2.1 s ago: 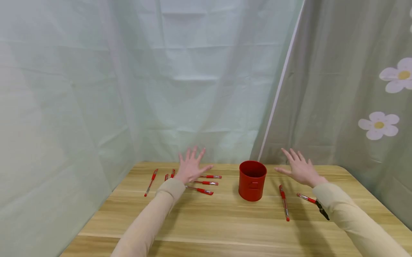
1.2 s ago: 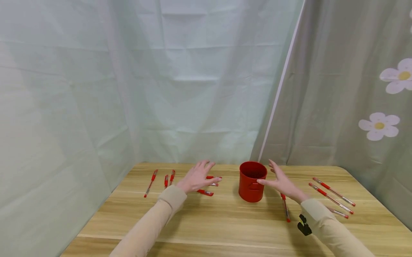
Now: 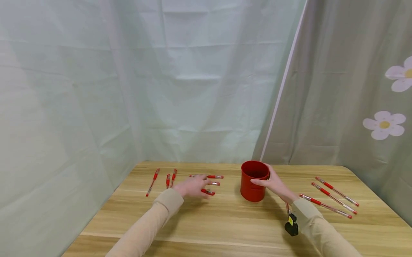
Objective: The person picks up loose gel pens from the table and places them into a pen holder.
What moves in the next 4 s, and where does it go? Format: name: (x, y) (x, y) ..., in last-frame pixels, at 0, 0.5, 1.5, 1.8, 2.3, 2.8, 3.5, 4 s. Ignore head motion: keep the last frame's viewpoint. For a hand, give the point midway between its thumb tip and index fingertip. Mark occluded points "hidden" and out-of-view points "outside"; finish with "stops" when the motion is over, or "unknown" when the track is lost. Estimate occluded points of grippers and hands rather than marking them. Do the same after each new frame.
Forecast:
red gel pen: (204, 191) (204, 191) (206, 193) (206, 192) (207, 193) (207, 192) (208, 181) (210, 168)
left hand: (205, 191) (204, 191) (201, 196) (202, 196) (202, 196) (203, 195) (203, 184) (206, 169)

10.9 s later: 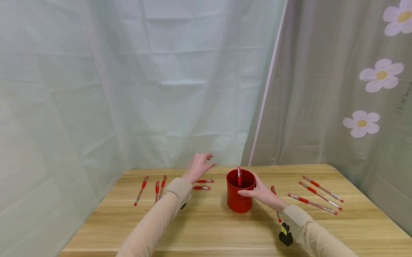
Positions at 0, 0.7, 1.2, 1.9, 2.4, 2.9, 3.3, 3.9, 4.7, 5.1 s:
red gel pen: (195, 188) (195, 188) (195, 188) (195, 188) (203, 187) (202, 187) (202, 187) (203, 187) (204, 184) (205, 180)
left hand: (208, 161) (200, 175) (198, 187) (197, 188) (196, 190) (196, 190) (197, 191) (197, 190) (199, 186) (196, 182)

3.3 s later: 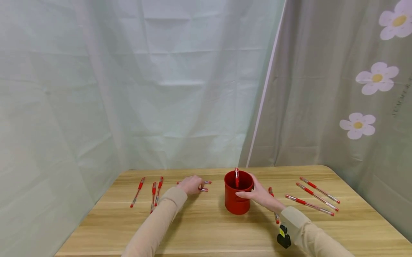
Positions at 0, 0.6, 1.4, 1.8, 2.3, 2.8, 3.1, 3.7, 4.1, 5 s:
red gel pen: (200, 189) (201, 189) (202, 186) (203, 182) (203, 178) (203, 173) (202, 171) (201, 171) (204, 171) (210, 163)
left hand: (195, 192) (194, 192) (196, 188) (194, 184) (194, 181) (195, 175) (197, 172) (200, 165) (203, 163) (209, 152)

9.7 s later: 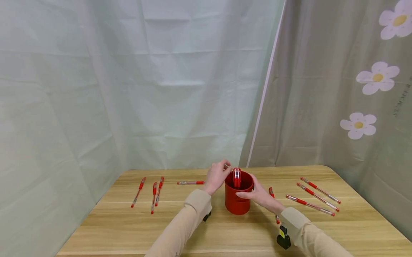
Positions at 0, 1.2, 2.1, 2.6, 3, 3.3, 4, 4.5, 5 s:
red gel pen: (194, 183) (194, 183) (194, 183) (194, 183) (202, 184) (203, 184) (204, 183) (204, 185) (205, 186)
left hand: (225, 167) (204, 172) (201, 182) (200, 182) (200, 184) stops

